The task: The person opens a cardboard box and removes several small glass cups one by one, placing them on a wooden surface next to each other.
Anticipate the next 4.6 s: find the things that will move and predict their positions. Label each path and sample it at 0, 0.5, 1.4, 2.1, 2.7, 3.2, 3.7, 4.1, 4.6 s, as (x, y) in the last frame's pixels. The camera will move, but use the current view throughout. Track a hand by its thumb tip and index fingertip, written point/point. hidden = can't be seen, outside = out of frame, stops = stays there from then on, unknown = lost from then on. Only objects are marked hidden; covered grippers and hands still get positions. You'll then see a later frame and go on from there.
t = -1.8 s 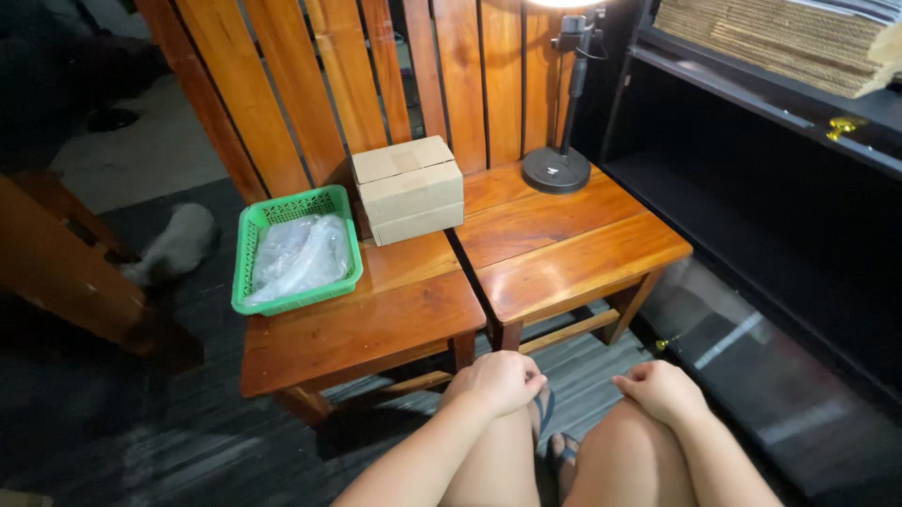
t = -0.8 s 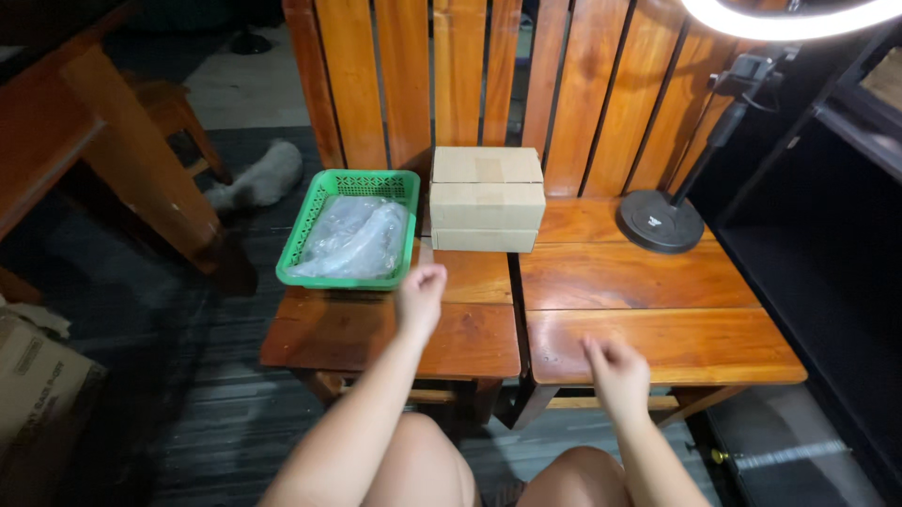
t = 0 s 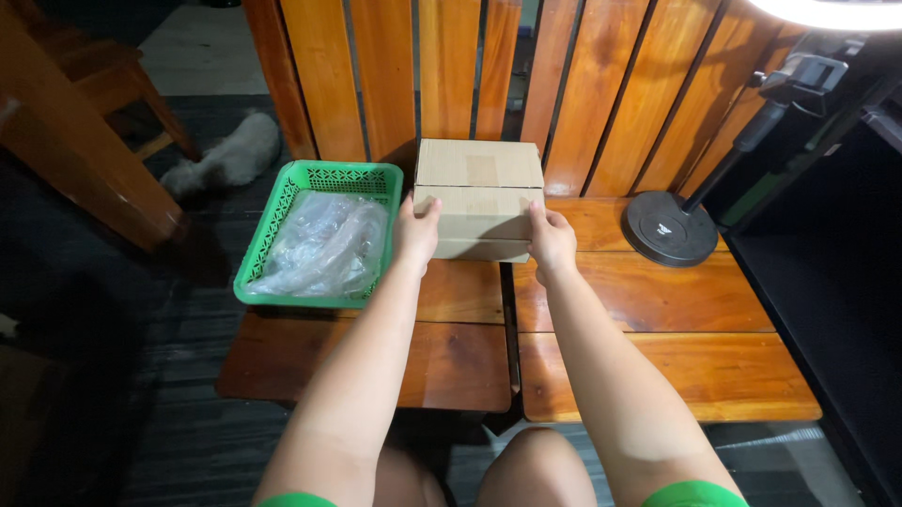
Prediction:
cardboard box with dividers: (478, 186) (480, 233) (475, 339) (477, 332) (476, 324) (478, 326) (475, 337) stops
left hand: (439, 197)/(411, 193) (437, 253)/(411, 241) (431, 379)/(401, 354) (434, 347)/(414, 315) (454, 247)/(435, 235) (453, 256)/(429, 240) (417, 374)/(396, 353) (429, 380)/(409, 359) (403, 349)/(406, 351)
right hand: (532, 200)/(535, 215) (535, 260)/(541, 263) (535, 377)/(539, 371) (534, 383)/(542, 365) (534, 380)/(541, 362) (530, 383)/(545, 359) (536, 385)/(552, 364) (546, 367)/(551, 360) (560, 348)/(551, 357)

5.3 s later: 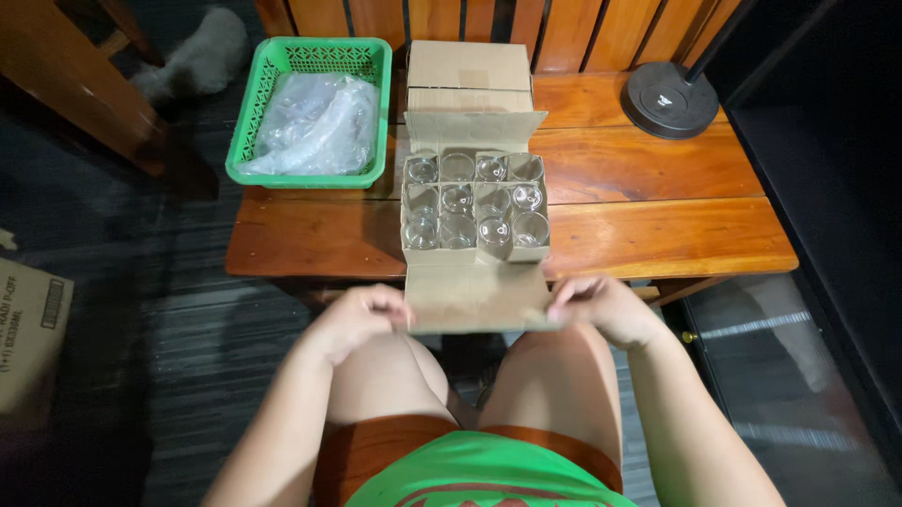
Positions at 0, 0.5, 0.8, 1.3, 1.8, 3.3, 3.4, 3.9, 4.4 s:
small clear glass cup: (530, 230) (530, 230) (530, 230) (530, 230) (530, 230) (533, 226) (538, 220) (613, 210) (708, 197)
left hand: (411, 323)/(415, 312) (449, 349)/(441, 344) (459, 332)/(436, 314) (456, 359)/(444, 316) (512, 255)/(513, 238) (520, 239)/(519, 212) (530, 229)/(527, 201) (598, 225)/(587, 199) (695, 210)/(682, 192)
right hand: (548, 321)/(555, 312) (475, 368)/(484, 356) (475, 340)/(493, 307) (488, 352)/(488, 319) (553, 250)/(550, 228) (537, 246)/(544, 211) (540, 238)/(549, 200) (603, 234)/(628, 193) (693, 217)/(730, 190)

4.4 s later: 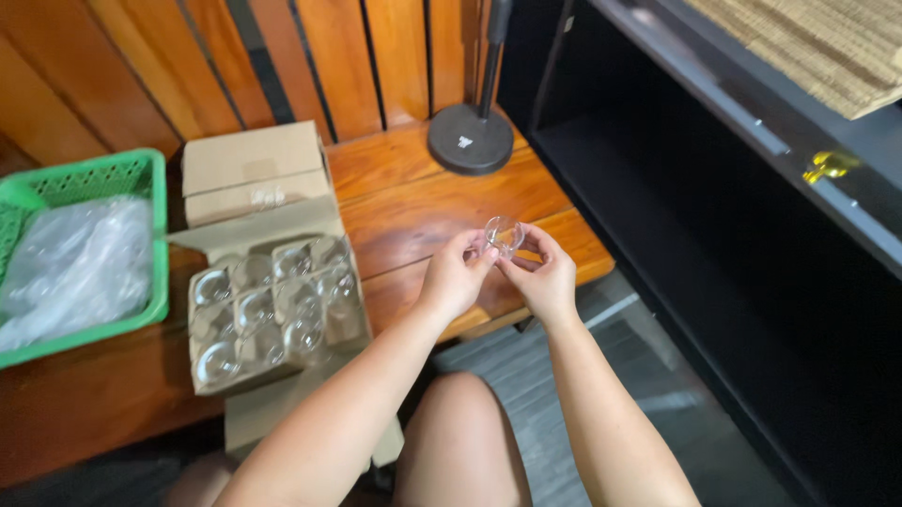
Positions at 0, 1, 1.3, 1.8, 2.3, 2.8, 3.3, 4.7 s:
small clear glass cup: (503, 237) (535, 157) (536, 161) stops
small clear glass cup: (303, 335) (303, 335) (303, 335) (303, 335) (303, 335) (303, 335) (311, 332) (325, 300)
left hand: (498, 251)/(485, 234) (533, 179)/(526, 156) (535, 184)/(527, 162) (534, 216)/(526, 184) (393, 308)/(385, 284) (292, 366)/(278, 330) (292, 360)/(282, 330) (293, 317)/(315, 311)
right hand: (494, 261)/(518, 226) (527, 166)/(551, 148) (528, 169)/(553, 151) (542, 195)/(556, 174) (406, 298)/(408, 282) (312, 362)/(312, 324) (310, 362)/(311, 320) (332, 319)/(347, 271)

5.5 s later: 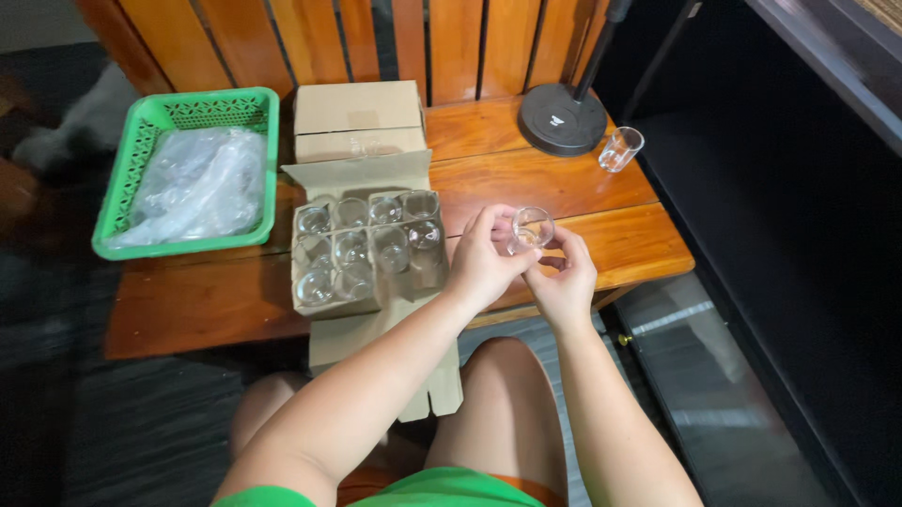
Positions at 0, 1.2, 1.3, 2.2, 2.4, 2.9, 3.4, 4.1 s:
small clear glass cup: (528, 231) (590, 163) (591, 162) (586, 156) (586, 158) (588, 150) stops
left hand: (537, 259)/(513, 215) (591, 178)/(582, 159) (595, 178)/(583, 158) (599, 168)/(584, 154) (597, 181)/(582, 168) (536, 254)/(538, 237) (350, 285)/(342, 264) (339, 298)/(336, 270)
right hand: (526, 257)/(545, 226) (584, 173)/(608, 157) (586, 172)/(610, 157) (587, 166)/(607, 160) (596, 173)/(615, 163) (555, 209)/(564, 202) (449, 255)/(451, 246) (363, 295)/(360, 266)

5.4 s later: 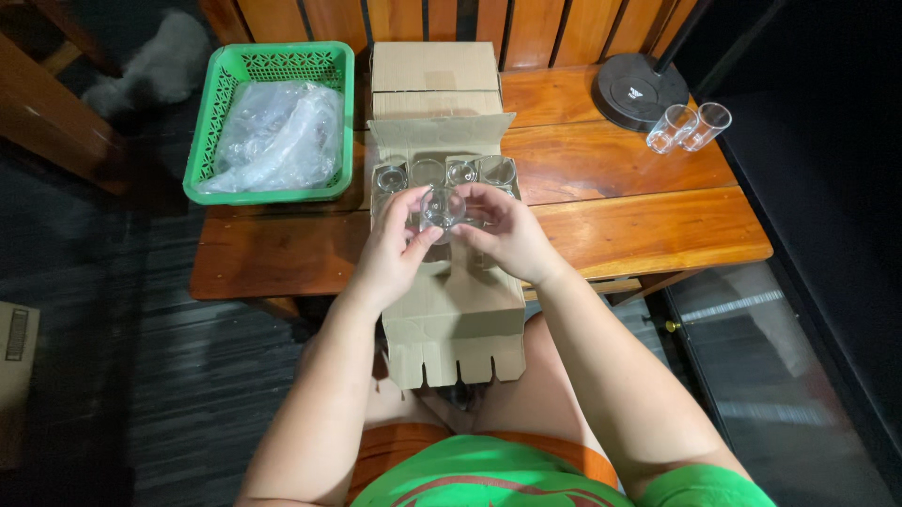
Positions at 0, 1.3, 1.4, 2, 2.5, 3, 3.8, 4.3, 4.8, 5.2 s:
small clear glass cup: (441, 211) (653, 126) (653, 120) (639, 117) (639, 119) stops
small clear glass cup: (501, 199) (501, 199) (501, 199) (501, 199) (501, 199) (501, 199) (501, 199) (494, 196) (497, 196) (504, 180)
left hand: (437, 229)/(425, 189) (655, 150)/(647, 109) (658, 142)/(648, 105) (650, 133)/(635, 108) (650, 131)/(631, 114) (644, 133)/(608, 114) (479, 211)/(475, 195) (484, 225)/(480, 210) (487, 220)/(483, 215) (487, 204)/(482, 208)
right hand: (451, 230)/(454, 190) (647, 143)/(684, 121) (650, 137)/(685, 112) (645, 128)/(659, 123) (643, 128)/(661, 122) (637, 146)/(660, 134) (498, 217)/(509, 183) (491, 224)/(509, 187) (491, 218)/(508, 186) (491, 201)/(514, 168)

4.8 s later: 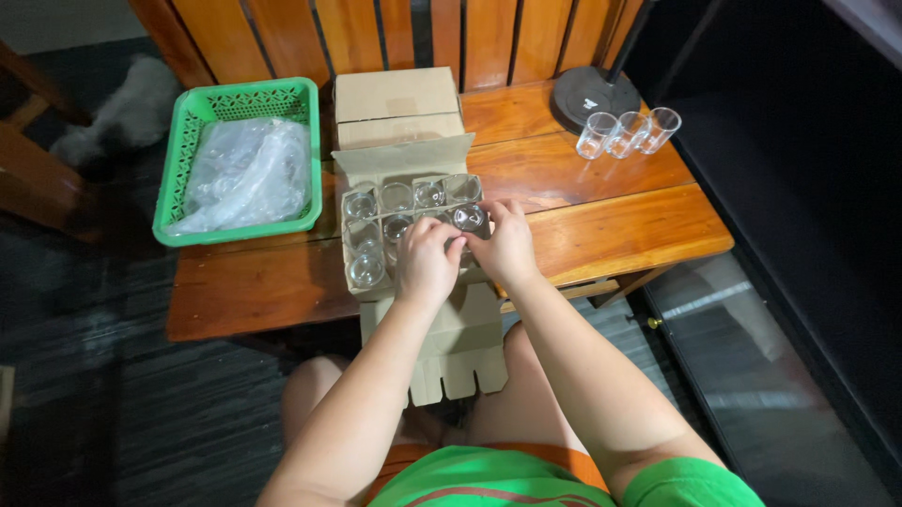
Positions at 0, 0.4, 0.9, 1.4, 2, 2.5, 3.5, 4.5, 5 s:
small clear glass cup: (469, 218) (474, 203) (495, 195) (540, 184) (565, 157) (568, 143) stops
left hand: (462, 243)/(458, 238) (459, 227)/(455, 231) (485, 196)/(489, 210) (546, 200)/(519, 183) (573, 178)/(553, 162) (579, 160)/(558, 146) (563, 165)/(549, 154) (431, 249)/(423, 223) (429, 254)/(421, 219)
right hand: (466, 239)/(480, 208) (463, 224)/(483, 190) (491, 219)/(519, 170) (545, 207)/(567, 179) (568, 175)/(584, 158) (574, 160)/(586, 147) (569, 169)/(583, 158) (445, 254)/(447, 214) (444, 255)/(448, 216)

